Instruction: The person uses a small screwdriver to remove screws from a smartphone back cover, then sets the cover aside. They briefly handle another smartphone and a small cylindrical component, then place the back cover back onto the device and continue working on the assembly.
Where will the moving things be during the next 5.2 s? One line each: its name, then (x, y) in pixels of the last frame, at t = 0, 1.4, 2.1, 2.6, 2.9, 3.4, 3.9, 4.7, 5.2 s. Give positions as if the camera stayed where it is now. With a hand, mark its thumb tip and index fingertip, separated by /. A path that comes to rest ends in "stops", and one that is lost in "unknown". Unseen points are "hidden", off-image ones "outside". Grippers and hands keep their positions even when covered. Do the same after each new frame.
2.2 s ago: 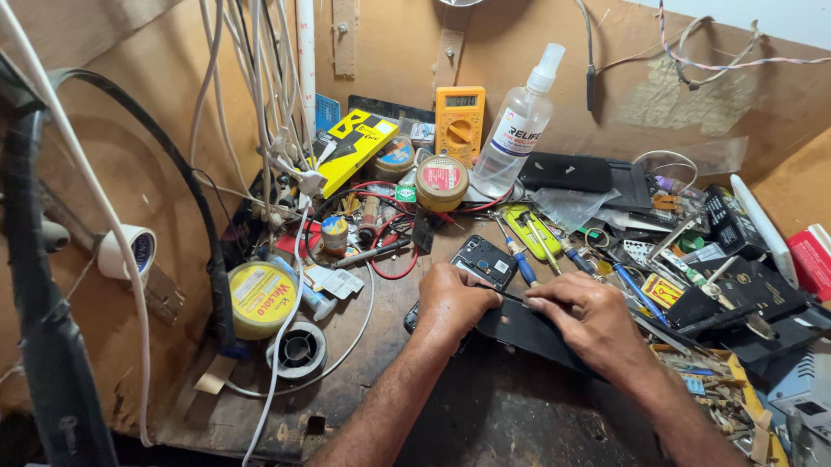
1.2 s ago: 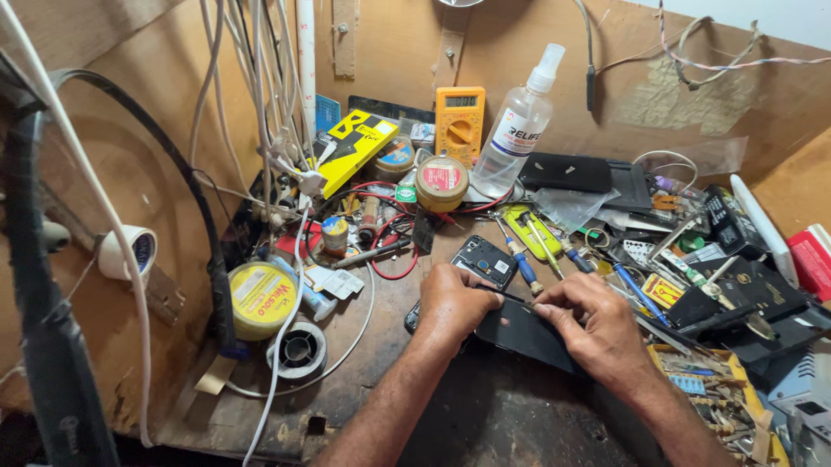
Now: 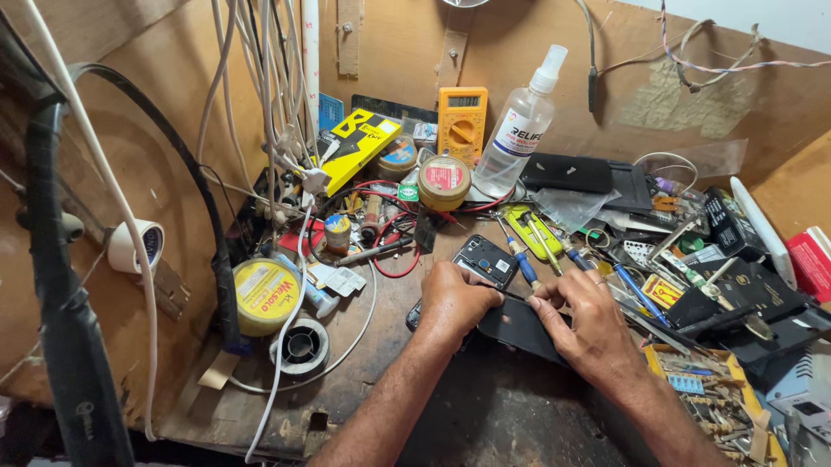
right hand: (537, 305)/(542, 298) (552, 296)/(553, 294) (549, 305)/(558, 287) (540, 304)/(549, 289) (535, 303)/(546, 288) (534, 302)/(541, 289) stops

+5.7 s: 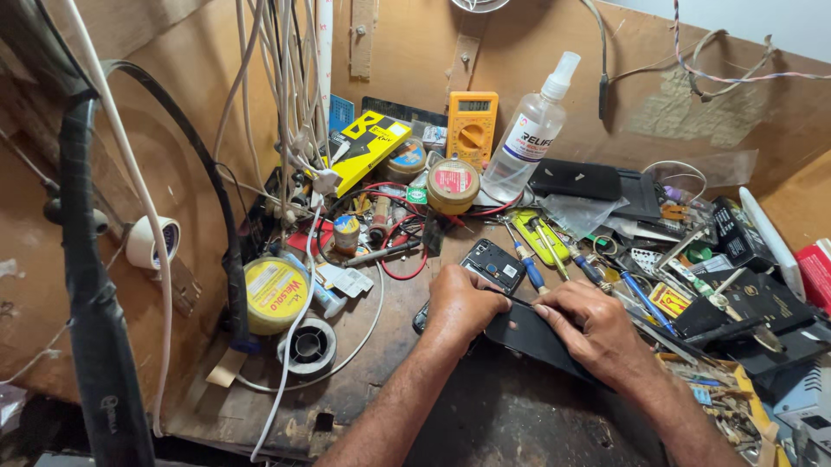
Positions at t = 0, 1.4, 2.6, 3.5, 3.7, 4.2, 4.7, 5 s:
right hand: (542, 312)/(542, 305) (548, 315)/(546, 319) (545, 314)/(542, 311) (539, 313)/(541, 308) (538, 314)/(540, 309) (536, 314)/(538, 313) (561, 318)/(555, 339) (557, 317)/(547, 330)

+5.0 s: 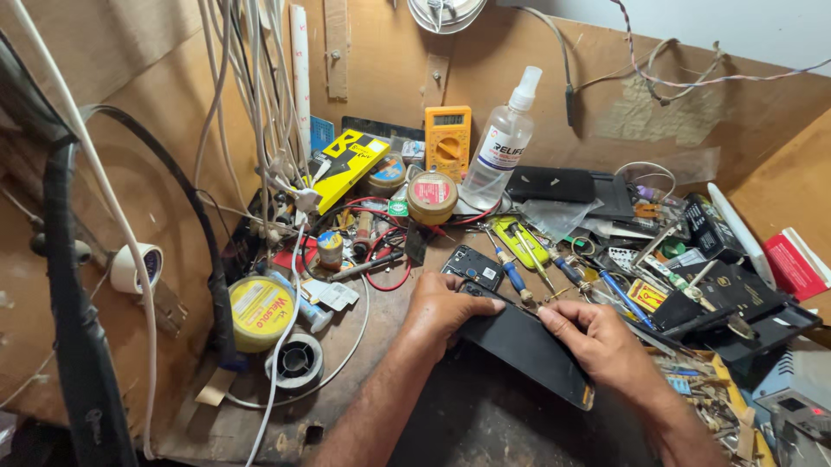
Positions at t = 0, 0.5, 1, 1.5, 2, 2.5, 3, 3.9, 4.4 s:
left hand: (500, 307)/(483, 299) (503, 303)/(466, 289) (503, 304)/(471, 296) (503, 305)/(468, 296) (500, 306)/(476, 297) (494, 304)/(479, 296) (496, 305)/(479, 293) (496, 306)/(472, 290) (496, 307)/(469, 288)
right hand: (543, 318)/(535, 331) (537, 313)/(536, 315) (534, 314)/(533, 311) (534, 317)/(532, 313) (528, 311)/(529, 302) (519, 313)/(522, 306) (514, 313)/(522, 308) (550, 310)/(553, 292) (537, 312)/(554, 286)

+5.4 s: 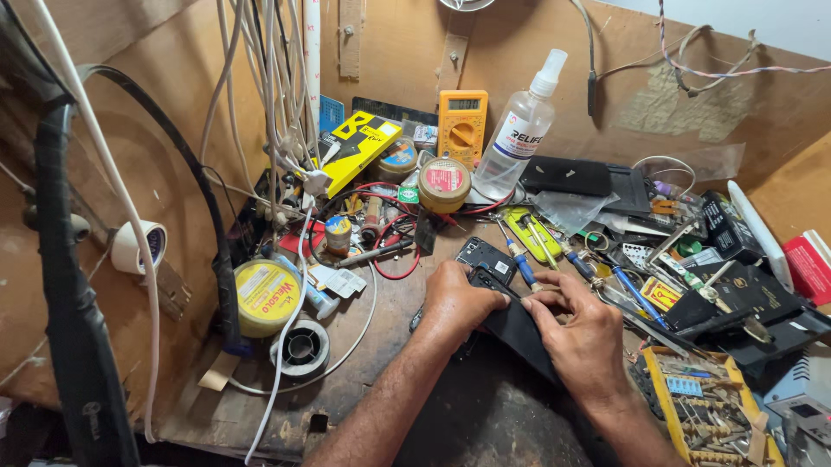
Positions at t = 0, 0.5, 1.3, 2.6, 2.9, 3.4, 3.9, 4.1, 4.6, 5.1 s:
black phone back cover: (519, 330) (518, 331) (524, 331) (554, 345) (547, 348) (508, 327) (524, 326) stops
left hand: (506, 300)/(473, 277) (505, 300)/(479, 285) (505, 299)/(479, 283) (488, 267)/(451, 265) (479, 269)/(447, 264) (454, 286)/(443, 301) outside outside outside (293, 458)/(281, 400)
right hand: (529, 302)/(538, 275) (528, 299)/(542, 280) (531, 302)/(542, 289) (554, 318)/(560, 314) (549, 311)/(554, 306) (547, 298)/(550, 297) (534, 273)/(538, 278) (536, 270)/(540, 277) (570, 295)/(576, 293) (570, 269)/(580, 261)

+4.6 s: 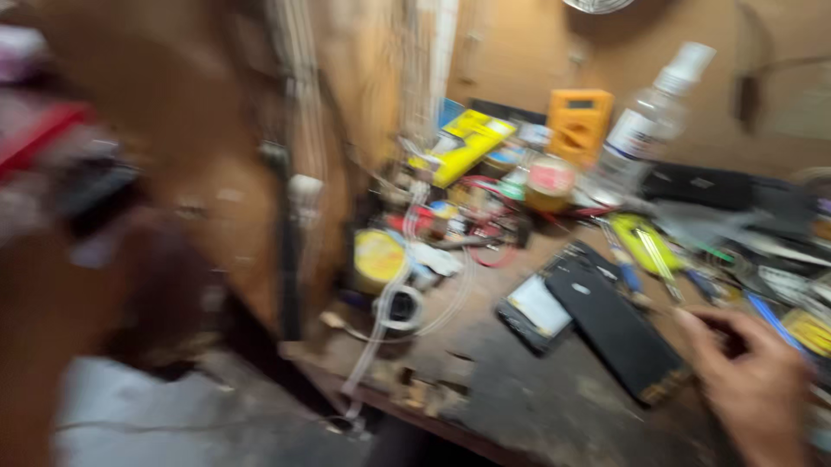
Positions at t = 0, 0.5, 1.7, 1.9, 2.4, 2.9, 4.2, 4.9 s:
smartphone with lit call screen: hidden hidden hidden (466, 369) (624, 263) (607, 262) (606, 240) (591, 232)
left hand: (152, 240)/(106, 190) (378, 407)/(375, 357) (427, 462)/(438, 449) (487, 357)/(503, 345) (578, 214)/(606, 211) (570, 220)/(592, 203) (571, 208)/(596, 193) (560, 199)/(582, 183)
right hand: (687, 323)/(696, 322) (688, 288)/(703, 282) (646, 271)/(667, 261) (669, 269)/(644, 272) (717, 255)/(641, 254) (648, 271)/(626, 256) (663, 255)/(622, 242) (629, 250)/(605, 232)

